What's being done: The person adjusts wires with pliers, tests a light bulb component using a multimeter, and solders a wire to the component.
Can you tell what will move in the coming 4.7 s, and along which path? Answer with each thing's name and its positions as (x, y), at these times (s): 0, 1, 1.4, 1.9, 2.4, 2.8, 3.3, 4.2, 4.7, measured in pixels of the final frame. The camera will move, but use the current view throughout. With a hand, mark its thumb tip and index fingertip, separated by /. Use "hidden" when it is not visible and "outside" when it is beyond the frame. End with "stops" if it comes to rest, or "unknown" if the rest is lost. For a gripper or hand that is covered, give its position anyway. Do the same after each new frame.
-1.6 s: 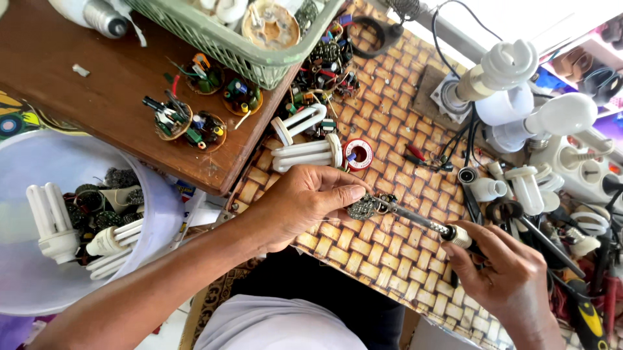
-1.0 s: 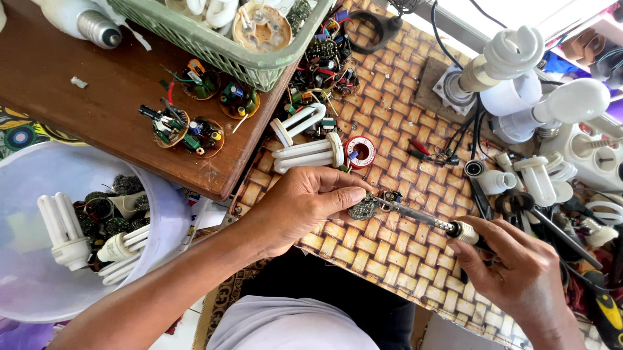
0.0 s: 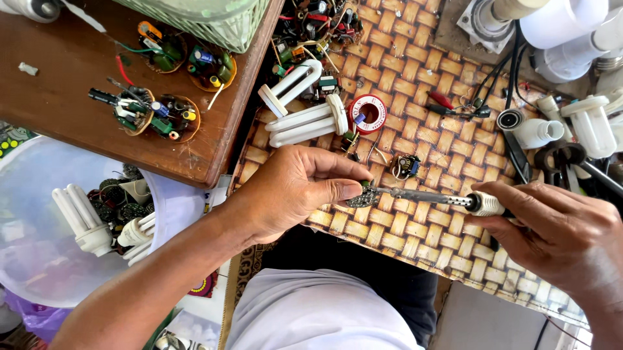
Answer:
left hand: (361, 192)/(371, 175) (365, 204)/(362, 188) (364, 184)/(374, 176) (361, 188)/(372, 181) (358, 186)/(371, 180) (358, 186)/(370, 177) (358, 186)/(370, 177) (358, 188)/(366, 181) (362, 186)/(364, 181)
right hand: (470, 224)/(477, 189) (472, 228)/(481, 195) (473, 228)/(483, 190) (477, 239)/(481, 193) (477, 243)/(477, 197) (475, 241)/(478, 197) (468, 237)/(472, 196) (464, 232)/(475, 196) (465, 224)/(482, 194)

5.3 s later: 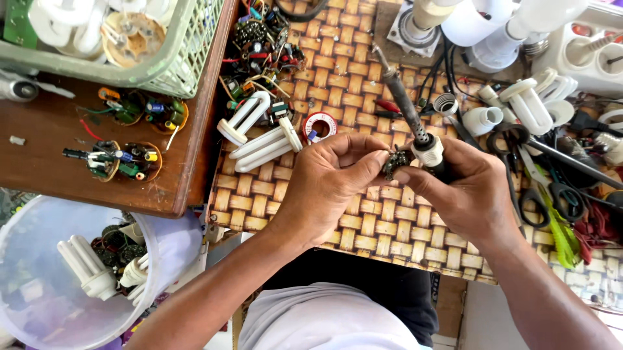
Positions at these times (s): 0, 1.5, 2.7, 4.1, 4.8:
soldering iron: (422, 141) (473, 137) (419, 135) (406, 133) (394, 127)
small round circuit board: (396, 161) (422, 157) (396, 172) (372, 168) (367, 169)
left hand: (385, 158)/(386, 151) (429, 177)/(415, 144) (380, 176)/(382, 162) (363, 185)/(356, 164) (363, 187)/(352, 162)
right hand: (396, 174)/(408, 167) (434, 170)/(431, 153) (415, 176)/(396, 147) (392, 173)/(381, 150) (384, 166)/(368, 152)

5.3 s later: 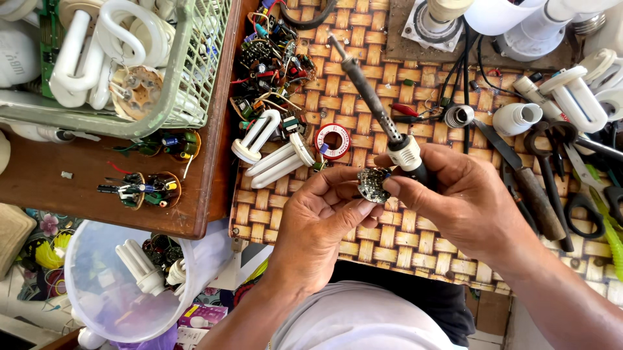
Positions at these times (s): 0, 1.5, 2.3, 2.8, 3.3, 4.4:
soldering iron: (398, 142) (427, 206) (425, 199) (429, 203) (433, 206) (433, 214)
small round circuit board: (374, 185) (317, 165) (316, 154) (319, 160) (321, 163) (324, 165)
left hand: (368, 205)/(359, 175) (319, 185)/(302, 153) (319, 179)/(300, 149) (319, 183)/(302, 154) (321, 186)/(303, 158) (323, 187)/(302, 162)
right hand: (389, 185)/(377, 163) (432, 220)/(432, 193) (429, 210)/(427, 180) (429, 216)/(437, 188) (436, 216)/(442, 182) (442, 228)/(437, 188)

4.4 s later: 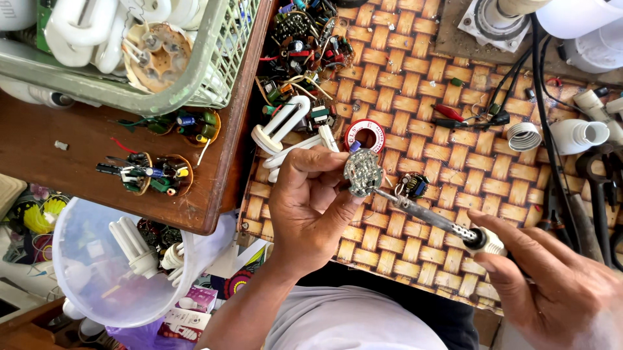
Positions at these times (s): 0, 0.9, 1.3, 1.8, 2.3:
left hand: (359, 196)/(338, 166) (357, 194)/(340, 161) (356, 197)/(343, 160) (358, 188)/(343, 154) (361, 188)/(344, 155)
right hand: (485, 257)/(480, 209) (480, 244)/(486, 205) (477, 244)/(484, 208) (473, 241)/(480, 205) (465, 241)/(480, 207)

